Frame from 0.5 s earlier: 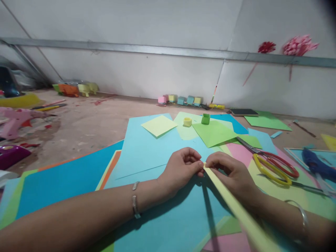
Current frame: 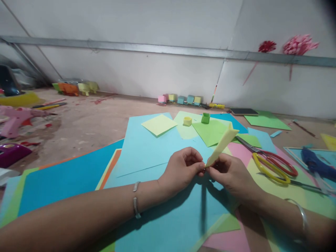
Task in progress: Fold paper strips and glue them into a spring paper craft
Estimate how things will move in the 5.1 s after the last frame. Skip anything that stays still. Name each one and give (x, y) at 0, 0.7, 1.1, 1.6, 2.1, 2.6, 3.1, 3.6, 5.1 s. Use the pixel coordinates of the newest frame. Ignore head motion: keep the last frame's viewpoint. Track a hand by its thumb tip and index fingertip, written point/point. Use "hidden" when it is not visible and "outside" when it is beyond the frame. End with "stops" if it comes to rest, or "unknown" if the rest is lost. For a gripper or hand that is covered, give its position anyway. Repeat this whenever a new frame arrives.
yellow folded paper strip: (219, 148) (205, 138) (232, 206) (210, 209) (214, 210) (226, 180) (219, 147) (193, 171) (219, 212)
left hand: (207, 165)/(201, 163) (208, 170)/(205, 167) (209, 175)/(210, 173) (212, 173)/(207, 169) (213, 175)/(203, 168) (209, 168)/(201, 164) (209, 176)/(207, 169) (207, 175)/(204, 172) (212, 176)/(207, 170)
right hand: (206, 168)/(209, 169) (207, 168)/(208, 167) (213, 173)/(213, 173) (213, 170)/(210, 174) (209, 169)/(211, 172) (210, 167)/(210, 172) (207, 172)/(210, 172) (210, 171)/(207, 173) (211, 173)/(210, 170)

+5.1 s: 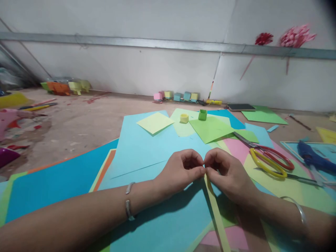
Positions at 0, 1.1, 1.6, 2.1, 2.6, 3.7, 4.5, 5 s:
yellow folded paper strip: (216, 210) (205, 143) (202, 145) (208, 195) (202, 200) (205, 159) (197, 157) (202, 187)
left hand: (208, 173)/(203, 167) (208, 168)/(198, 162) (206, 169)/(201, 165) (205, 173)/(203, 168) (207, 171)/(202, 168) (206, 165)/(197, 162) (202, 167)/(201, 169) (207, 173)/(202, 168)
right hand: (208, 170)/(206, 167) (202, 165)/(209, 163) (203, 165)/(206, 165) (208, 168)/(206, 171) (209, 167)/(206, 172) (204, 163)/(205, 165) (204, 165)/(204, 163) (207, 168)/(205, 172)

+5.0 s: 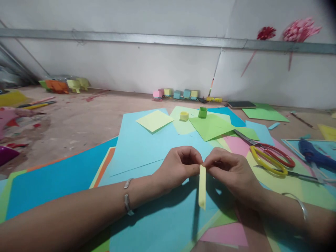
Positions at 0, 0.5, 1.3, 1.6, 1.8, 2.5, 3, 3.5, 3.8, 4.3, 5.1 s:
yellow folded paper strip: (202, 184) (206, 186) (202, 185) (199, 182) (203, 162) (200, 152) (202, 169) (203, 178) (203, 177) (203, 179) (203, 156)
left hand: (207, 171)/(201, 166) (206, 166)/(203, 163) (205, 163)/(196, 158) (204, 161)/(194, 158) (204, 161)/(194, 159) (206, 165)/(200, 161) (207, 170)/(203, 166) (206, 168)/(204, 163) (208, 169)/(202, 162) (205, 163)/(198, 159) (204, 160)/(197, 158)
right hand: (207, 165)/(205, 169) (208, 164)/(205, 167) (209, 162)/(203, 165) (205, 165)/(200, 167) (205, 163)/(204, 167) (203, 164)/(203, 164) (207, 168)/(206, 169) (205, 166)/(205, 167) (206, 164)/(205, 166) (206, 163)/(205, 168) (203, 160)/(205, 162)

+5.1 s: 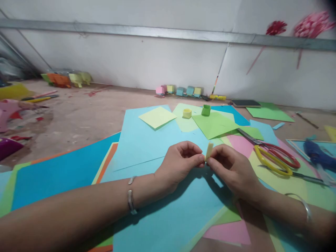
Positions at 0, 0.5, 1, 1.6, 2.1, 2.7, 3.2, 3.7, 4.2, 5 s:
yellow folded paper strip: (208, 154) (207, 158) (204, 156) (205, 165) (206, 168) (206, 173) (203, 167) (205, 162) (207, 160) (205, 165)
left hand: (209, 158)/(201, 156) (210, 164)/(202, 159) (211, 162)/(205, 162) (209, 167)/(208, 163) (209, 162)/(206, 160) (211, 167)/(203, 155) (207, 160)/(198, 155) (208, 161)/(198, 157) (210, 161)/(199, 159) (211, 168)/(206, 164)
right hand: (208, 158)/(210, 160) (208, 163)/(208, 166) (207, 161)/(210, 163) (208, 162)/(205, 163) (210, 160)/(205, 162) (209, 162)/(210, 162) (212, 163)/(204, 165) (211, 162)/(207, 167) (208, 160)/(209, 160) (210, 164)/(210, 167)

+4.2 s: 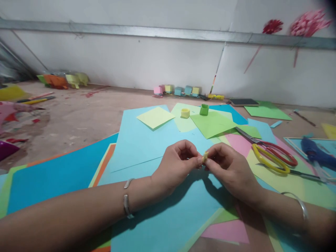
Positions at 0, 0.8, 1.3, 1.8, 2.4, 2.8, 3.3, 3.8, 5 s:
yellow folded paper strip: (204, 159) (202, 164) (205, 163) (205, 169) (207, 165) (207, 167) (208, 166) (206, 163) hidden
left hand: (207, 160)/(197, 158) (208, 167)/(204, 163) (206, 165)/(206, 162) (201, 167)/(201, 163) (204, 164)/(208, 165) (203, 166)/(207, 167) (206, 167)/(208, 169) (206, 164)/(203, 162) (203, 165)/(206, 154)
right hand: (206, 160)/(207, 160) (208, 163)/(208, 166) (212, 162)/(208, 163) (206, 164)/(207, 163) (207, 159)/(210, 161) (206, 159)/(207, 161) (206, 160)/(207, 160) (208, 160)/(205, 161) (211, 163)/(226, 172)

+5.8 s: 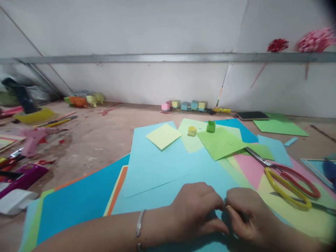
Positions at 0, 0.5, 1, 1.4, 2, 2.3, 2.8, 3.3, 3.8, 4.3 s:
yellow folded paper strip: hidden hidden hidden hidden (210, 185) (208, 196) (205, 199) (207, 189) (188, 180) (172, 172)
left hand: (237, 236)/(219, 212) (230, 225)/(227, 223) (225, 216)/(222, 206) (226, 214)/(222, 194) (205, 186)/(207, 183) (214, 198)/(220, 186) (215, 198)/(216, 200) (212, 190)/(218, 189) (192, 170)/(196, 172) outside/(239, 236)
right hand: (227, 202)/(244, 220) (228, 217)/(238, 232) (229, 220)/(245, 221) (219, 198)/(232, 215) (218, 195)/(220, 195) (217, 197)/(220, 198) (212, 204)/(217, 202) outside outside outside

